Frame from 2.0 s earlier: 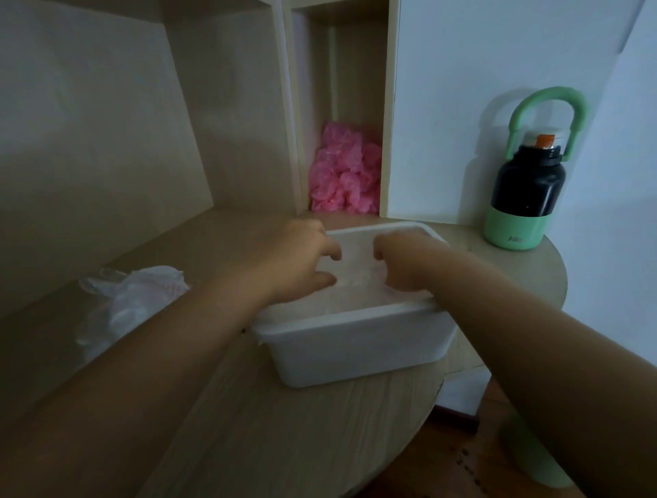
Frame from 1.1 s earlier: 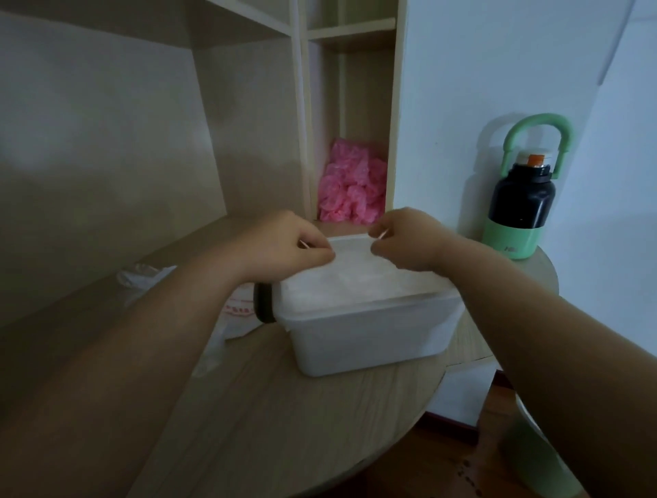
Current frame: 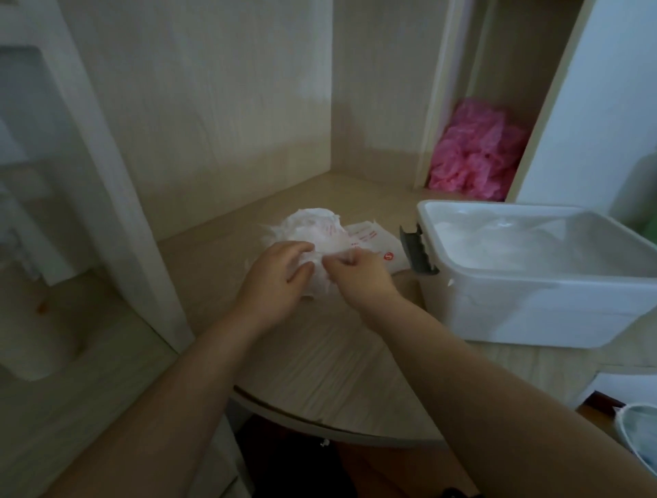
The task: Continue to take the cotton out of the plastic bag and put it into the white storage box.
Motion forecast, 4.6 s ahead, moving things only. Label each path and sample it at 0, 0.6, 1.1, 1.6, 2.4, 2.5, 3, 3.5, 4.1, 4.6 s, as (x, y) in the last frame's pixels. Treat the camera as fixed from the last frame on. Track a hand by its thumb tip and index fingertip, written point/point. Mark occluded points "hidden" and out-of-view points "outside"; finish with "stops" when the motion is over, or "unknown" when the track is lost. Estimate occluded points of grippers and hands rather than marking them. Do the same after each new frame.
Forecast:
thin translucent plastic glove: (316, 259) (420, 159) (524, 242) (510, 266) hidden hidden hidden hidden hidden hidden
left hand: (311, 260)/(312, 237) (356, 178)/(370, 157) (472, 183)/(498, 174) (490, 275)/(492, 252) (340, 215)/(343, 197) (334, 254)/(326, 239) (310, 273)/(312, 269) (299, 252)/(300, 249) (308, 262)/(307, 258) (326, 267)/(325, 270)
right hand: (325, 256)/(323, 267) (453, 175)/(446, 142) (614, 240)/(608, 218) (544, 294)/(519, 249) (383, 197)/(370, 176) (349, 221)/(333, 187) (335, 276)/(336, 248) (328, 280)/(335, 248) (339, 269)/(335, 250) (335, 279)/(317, 260)

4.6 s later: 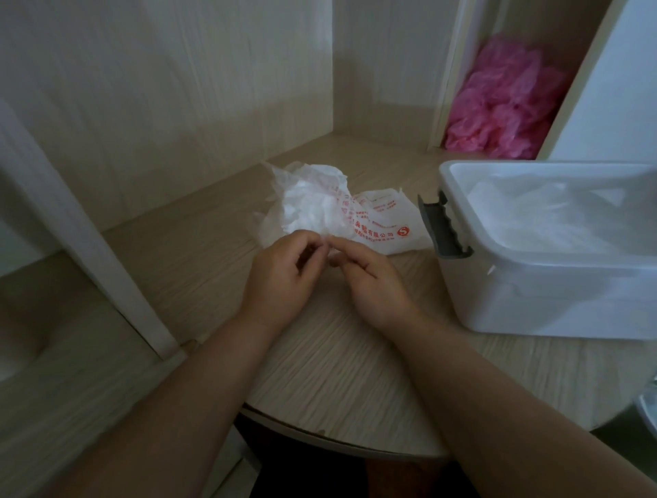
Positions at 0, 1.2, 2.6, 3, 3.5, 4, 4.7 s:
thin translucent plastic glove: (308, 221) (342, 152) (548, 239) hidden hidden hidden hidden
thin translucent plastic glove: hidden hidden hidden hidden hidden (318, 195) (412, 150)
left hand: (328, 245)/(327, 248) (331, 62)/(329, 25) (521, 260)/(515, 245) (537, 134)/(546, 126) (334, 246)/(334, 206) (312, 198)/(314, 186) (414, 101)/(413, 117)
right hand: (339, 258)/(318, 235) (386, 93)/(375, 82) (602, 266)/(566, 240) (549, 161)/(537, 170) (352, 214)/(345, 175) (309, 211)/(322, 202) (479, 97)/(455, 71)

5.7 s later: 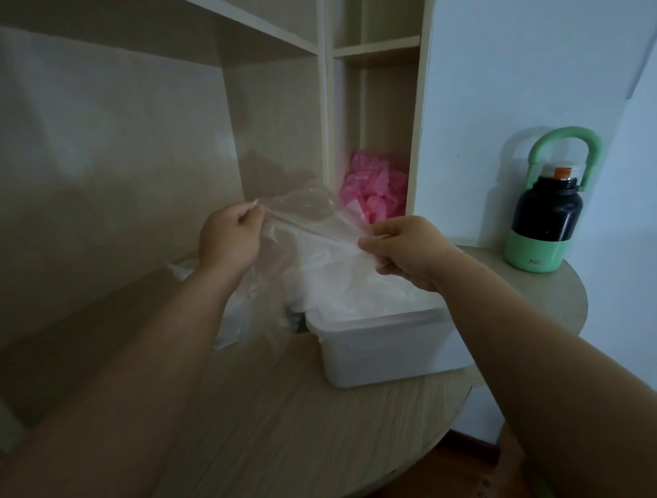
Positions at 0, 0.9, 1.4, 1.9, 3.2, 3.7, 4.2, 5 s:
thin translucent plastic glove: (306, 246) (397, 276) (392, 291) (339, 224) (392, 298) hidden hidden hidden
left hand: (257, 198)/(264, 207) (384, 274)/(383, 245) (382, 316)/(378, 304) (349, 162)/(356, 160) (368, 318)/(374, 302) (217, 255)/(222, 242) (226, 334)/(225, 324) (202, 308)/(196, 293)
right hand: (358, 242)/(362, 236) (439, 241)/(435, 218) (408, 304)/(402, 294) (357, 231)/(347, 221) (409, 316)/(407, 295) (265, 251)/(260, 237) (235, 319)/(235, 292) (213, 289)/(217, 310)

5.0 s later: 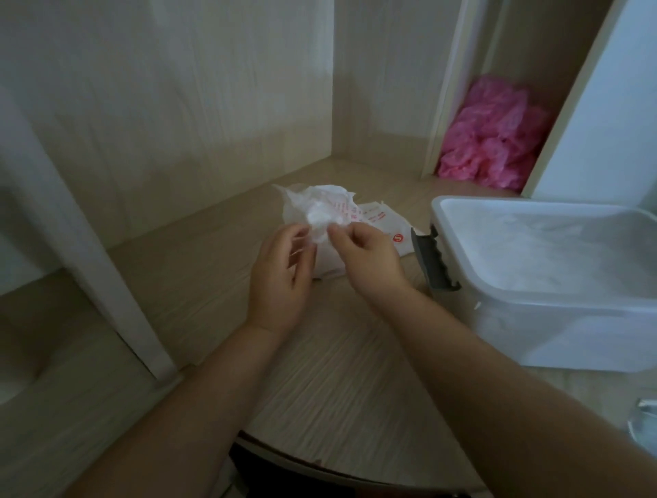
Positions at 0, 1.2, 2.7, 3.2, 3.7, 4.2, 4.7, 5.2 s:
thin translucent plastic glove: (320, 226) (571, 213) (536, 251) (525, 268) hidden hidden hidden hidden
left hand: (314, 241)/(308, 222) (541, 171)/(538, 142) (542, 283)/(536, 266) (484, 302)/(468, 295) (398, 165)/(405, 155) (335, 263)/(334, 233) (306, 250)/(308, 250) (305, 243)/(306, 241)
right hand: (329, 222)/(333, 246) (640, 225)/outside (549, 290)/(536, 247) (571, 301)/(551, 277) (465, 189)/(454, 167) (359, 255)/(362, 221) (340, 273)/(343, 237) (322, 247)/(328, 244)

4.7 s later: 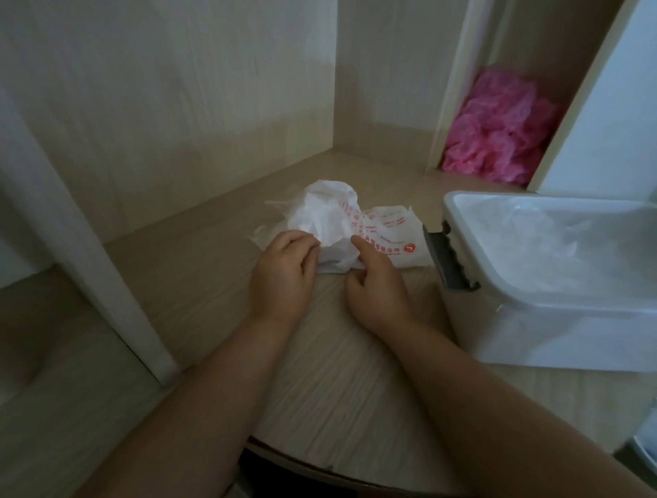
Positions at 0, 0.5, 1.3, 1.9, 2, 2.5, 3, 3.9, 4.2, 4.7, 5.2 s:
thin translucent plastic glove: hidden (338, 227) (565, 139) (577, 198) (550, 226) (639, 239) (592, 261) outside (640, 180) outside outside
left hand: (313, 245)/(314, 246) (313, 239)/(313, 236) (434, 144)/(453, 118) (384, 132)/(388, 97) (367, 114)/(365, 70) (563, 228)/(576, 213) (557, 268)/(548, 236) outside/(613, 80) (580, 103)/(576, 123) (605, 119)/(602, 112) (607, 242)/(599, 233)
right hand: (347, 269)/(350, 232) (330, 243)/(336, 240) (594, 130)/(583, 142) (637, 182)/(631, 198) (625, 226)/(604, 229) (647, 215)/(626, 212) (590, 266)/(557, 244) (656, 121)/outside (621, 167)/(616, 147) outside outside

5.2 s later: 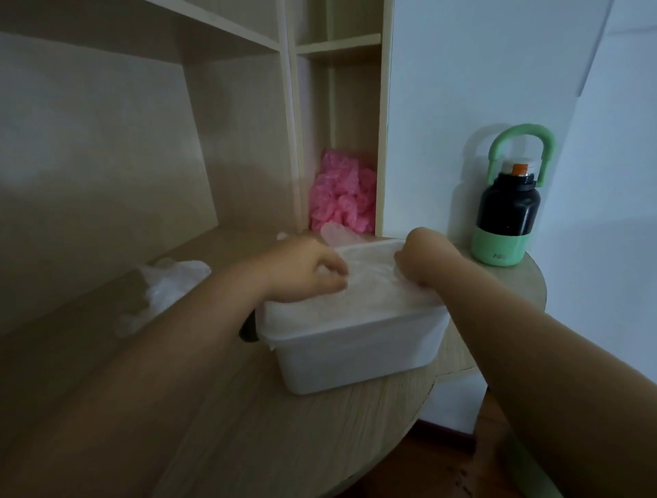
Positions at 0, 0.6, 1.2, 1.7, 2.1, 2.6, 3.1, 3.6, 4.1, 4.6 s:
thin translucent plastic glove: (364, 272) (352, 287) (285, 293) (285, 293) (285, 293) (285, 293) (285, 293) hidden hidden hidden
thin translucent plastic glove: hidden hidden hidden hidden hidden (158, 300) (119, 287) (210, 249) (300, 251) (360, 284)
left hand: (348, 278)/(354, 271) (327, 323)/(336, 305) (234, 240)/(237, 226) (187, 337)/(187, 305) (162, 324)/(170, 319) (148, 319)/(156, 315) (77, 248)/(79, 245) (175, 201)/(172, 186) (268, 211)/(253, 182) (342, 293)/(341, 275)
right hand: (405, 254)/(409, 261) (366, 316)/(374, 294) (282, 251)/(289, 251) (206, 323)/(207, 294) (208, 329)/(205, 298) (183, 350)/(185, 306) (103, 255)/(142, 221) (217, 220)/(205, 213) (336, 217)/(342, 224) (383, 232)/(398, 209)

